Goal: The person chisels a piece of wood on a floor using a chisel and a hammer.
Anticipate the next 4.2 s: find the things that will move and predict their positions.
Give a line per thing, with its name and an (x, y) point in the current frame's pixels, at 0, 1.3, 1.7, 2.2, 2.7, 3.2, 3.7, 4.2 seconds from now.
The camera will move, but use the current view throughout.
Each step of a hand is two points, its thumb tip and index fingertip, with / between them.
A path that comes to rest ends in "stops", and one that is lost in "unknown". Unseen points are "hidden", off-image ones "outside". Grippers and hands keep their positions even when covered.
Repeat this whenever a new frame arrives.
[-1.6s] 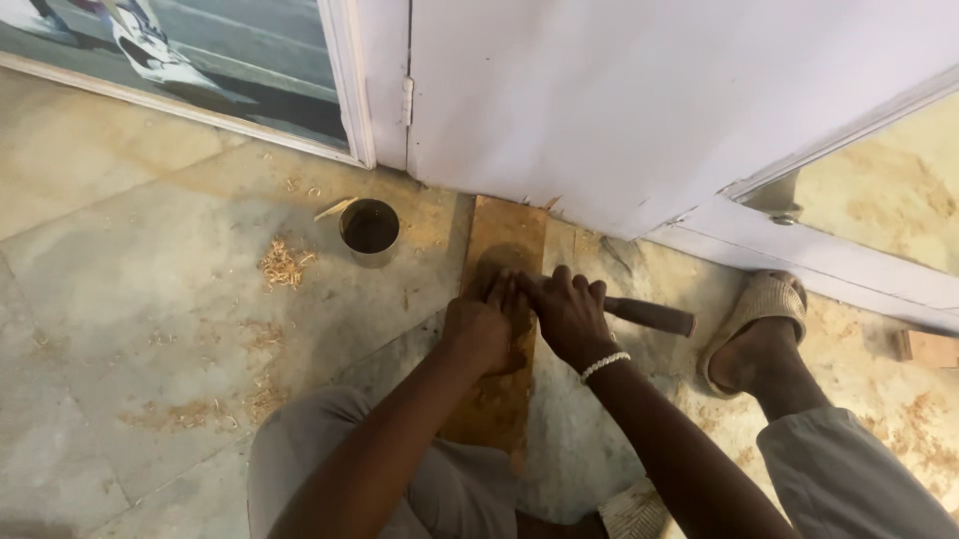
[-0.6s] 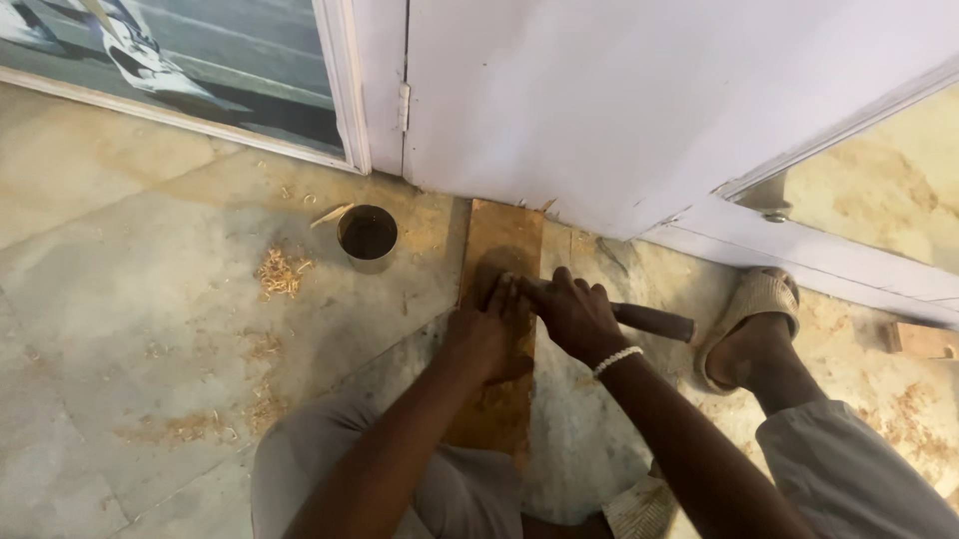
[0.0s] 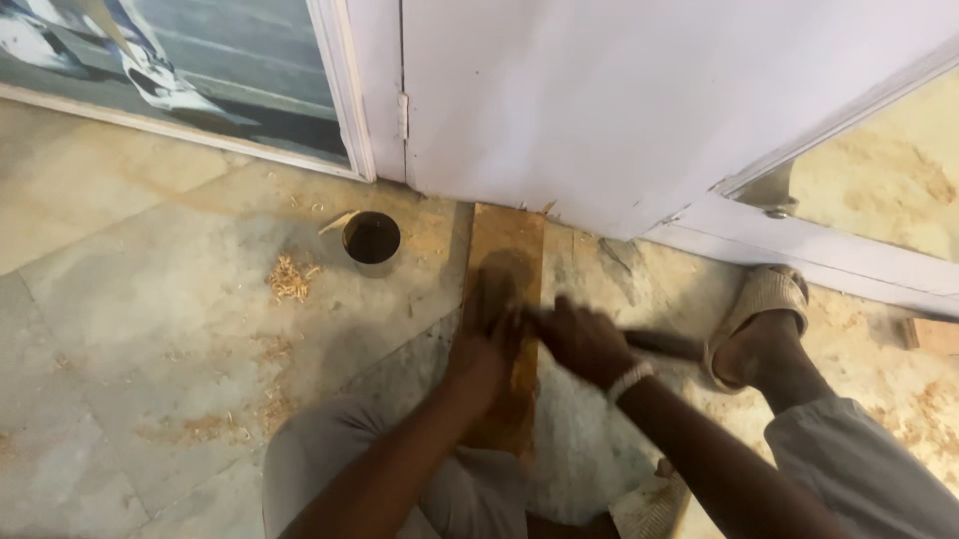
wide steel chisel with dark handle: (608, 334) (608, 353) (606, 385) (603, 386) (605, 377) (609, 392) (612, 388) (613, 426)
left hand: (517, 369)/(518, 317) (506, 359)/(517, 322) (493, 396)/(514, 356) (499, 412)/(511, 367) (532, 443)/(512, 352) (503, 409)/(516, 364) (507, 388)/(512, 345) (512, 443)/(514, 400)
right hand: (539, 322)/(527, 302) (525, 347)/(522, 321) (527, 383)/(518, 351) (529, 397)/(517, 362) (525, 381)/(520, 349) (525, 383)/(517, 354) (529, 377)/(521, 352) (536, 421)/(531, 407)

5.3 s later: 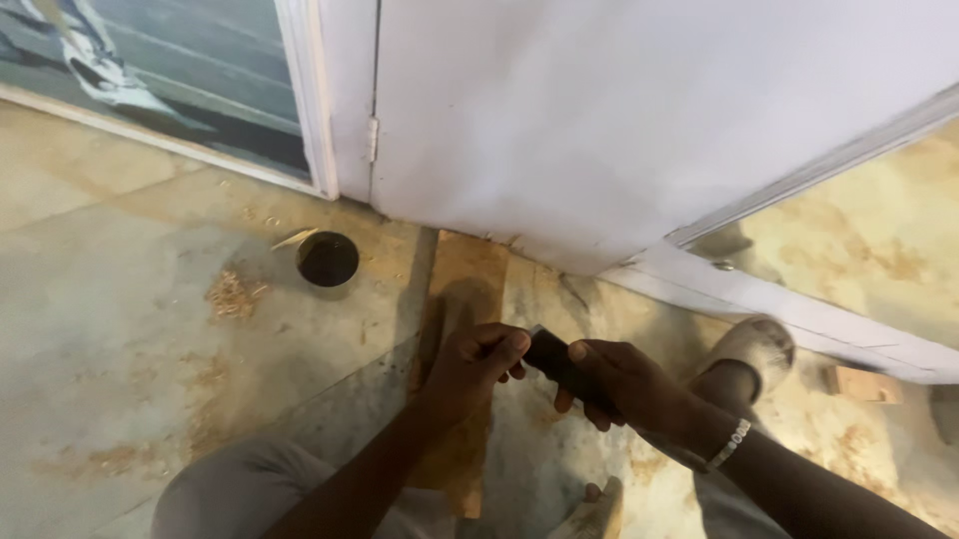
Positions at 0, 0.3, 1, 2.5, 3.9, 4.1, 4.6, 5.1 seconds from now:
wide steel chisel with dark handle: (607, 401) (608, 404) (588, 401) (585, 396) (585, 398) (584, 400) (589, 401) (605, 418)
left hand: (519, 340)/(533, 350) (522, 373)/(536, 349) (520, 367)/(529, 338) (509, 341)/(513, 348) (516, 352)/(525, 350) (519, 350)/(523, 357) (516, 357)/(520, 354) (518, 366)/(517, 361)
right hand: (575, 342)/(559, 377) (584, 349)/(562, 386) (572, 348)/(541, 382) (552, 357)/(540, 393) (554, 358)/(548, 397) (549, 366)/(549, 404) (560, 367)/(554, 401) (564, 399)/(566, 417)

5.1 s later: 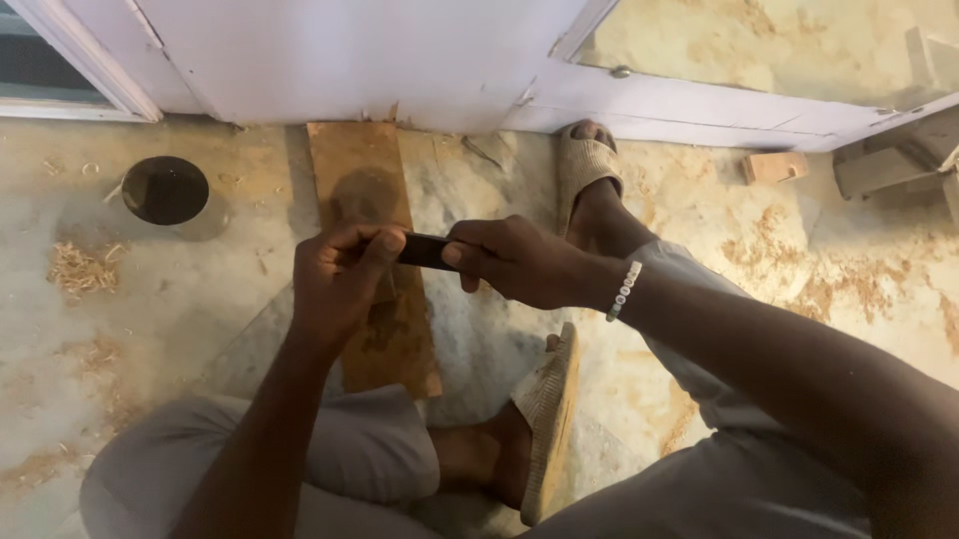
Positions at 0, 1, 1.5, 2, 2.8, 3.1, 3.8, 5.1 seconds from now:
wide steel chisel with dark handle: (502, 264) (559, 243) hidden hidden hidden (581, 241) (495, 263) (481, 255)
left hand: (397, 237)/(401, 235) (348, 297)/(340, 280) unknown
right hand: (448, 253)/(462, 274) (472, 280)/(458, 248) unknown

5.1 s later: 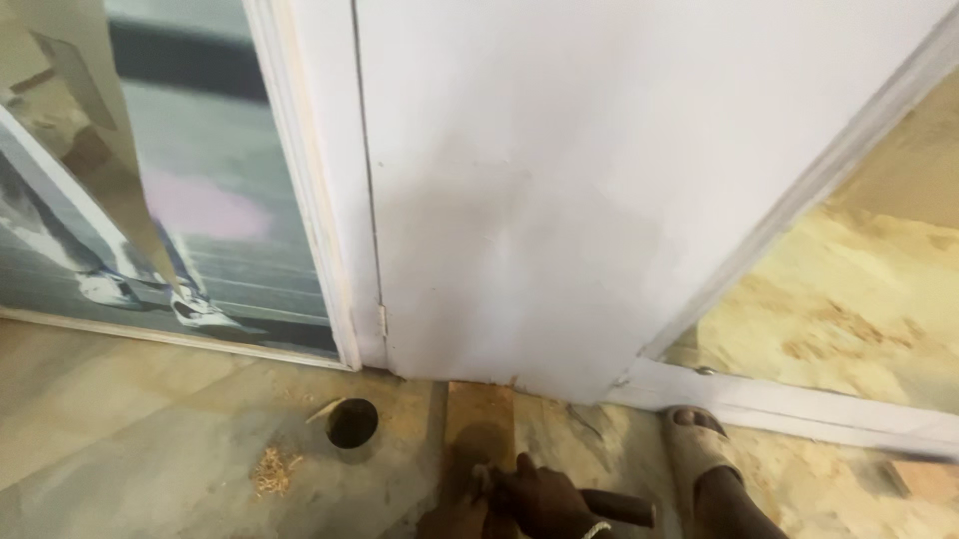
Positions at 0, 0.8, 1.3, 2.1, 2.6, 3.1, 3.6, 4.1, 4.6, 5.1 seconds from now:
wide steel chisel with dark handle: (566, 496) (552, 505) (550, 513) (570, 525) (558, 511) (556, 496) (553, 481) (558, 482) (561, 490) (559, 504)
left hand: (487, 509)/(489, 450) outside/(476, 488) outside/(471, 492) outside/(486, 501) outside/(475, 483) outside/(475, 479) (483, 538)/(471, 471) outside/(477, 477) outside/(476, 476) outside/(473, 500)
right hand: (507, 500)/(490, 470) (498, 516)/(490, 482) (507, 524)/(501, 503) (506, 525)/(504, 500) (499, 509)/(492, 487) (488, 521)/(490, 498) (486, 490)/(486, 476) (490, 498)/(490, 481) (491, 496)/(488, 476) (490, 512)/(487, 483)

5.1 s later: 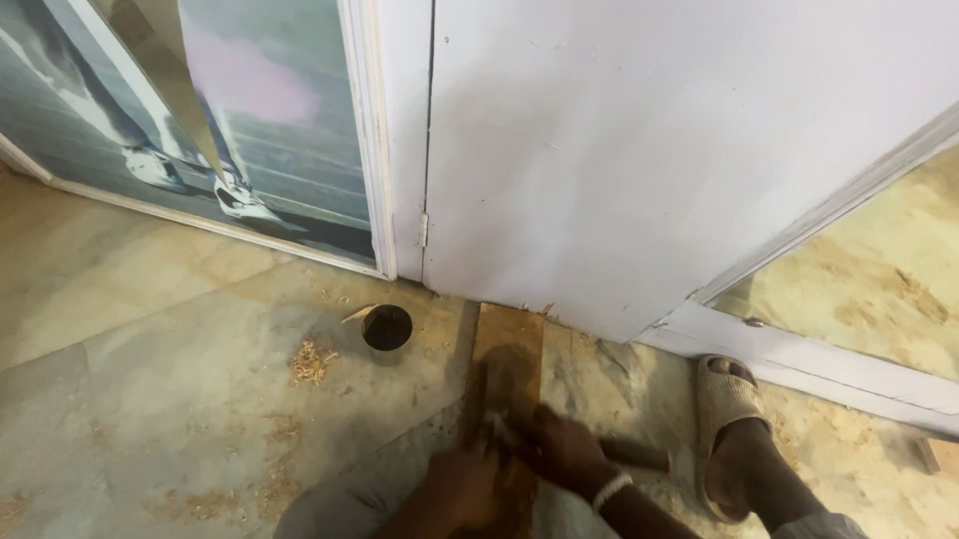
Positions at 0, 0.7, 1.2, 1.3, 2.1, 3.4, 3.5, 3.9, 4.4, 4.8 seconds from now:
wide steel chisel with dark handle: (580, 442) (576, 426) (573, 421) (578, 398) (586, 457) (672, 509) (722, 492) (680, 472) (576, 377) (573, 335)
left hand: (501, 483)/(494, 425) (498, 454)/(497, 403) (499, 451)/(498, 401) (501, 431)/(500, 382) (512, 469)/(517, 428) (443, 394)/(436, 346) (373, 370)/(369, 329) outside/(362, 503) outside/(365, 498) outside/(384, 507)
right hand: (512, 438)/(511, 411) (508, 426)/(509, 403) (507, 417)/(507, 399) (512, 391)/(513, 372) (517, 446)/(512, 419) (560, 516)/(542, 464) (583, 482)/(568, 424) (570, 438)/(571, 379) (497, 375)/(495, 344) (491, 360)/(476, 337)

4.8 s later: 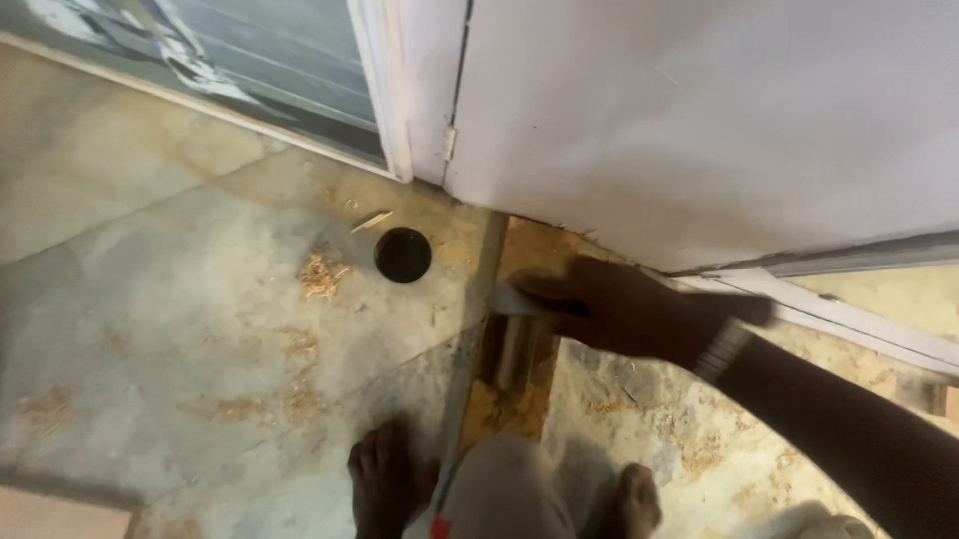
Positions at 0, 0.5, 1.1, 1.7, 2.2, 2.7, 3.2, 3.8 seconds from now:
wide steel chisel with dark handle: (635, 305) (649, 399) (623, 419) (638, 366) (634, 349) (629, 369) (620, 382) (630, 369)
left hand: (433, 464)/(397, 421) (335, 484)/(284, 471) (382, 480)/(330, 457) (560, 415)/(540, 359) (579, 387)/(554, 322) (573, 403)/(552, 337) (568, 425)/(545, 354) (564, 401)/(550, 340)
right hand: (538, 323)/(518, 288) (580, 398)/(559, 354) (558, 413)/(545, 362) (566, 364)/(560, 335) (567, 345)/(561, 330) (564, 364)/(554, 338) (558, 383)/(550, 354) (564, 359)/(558, 337)

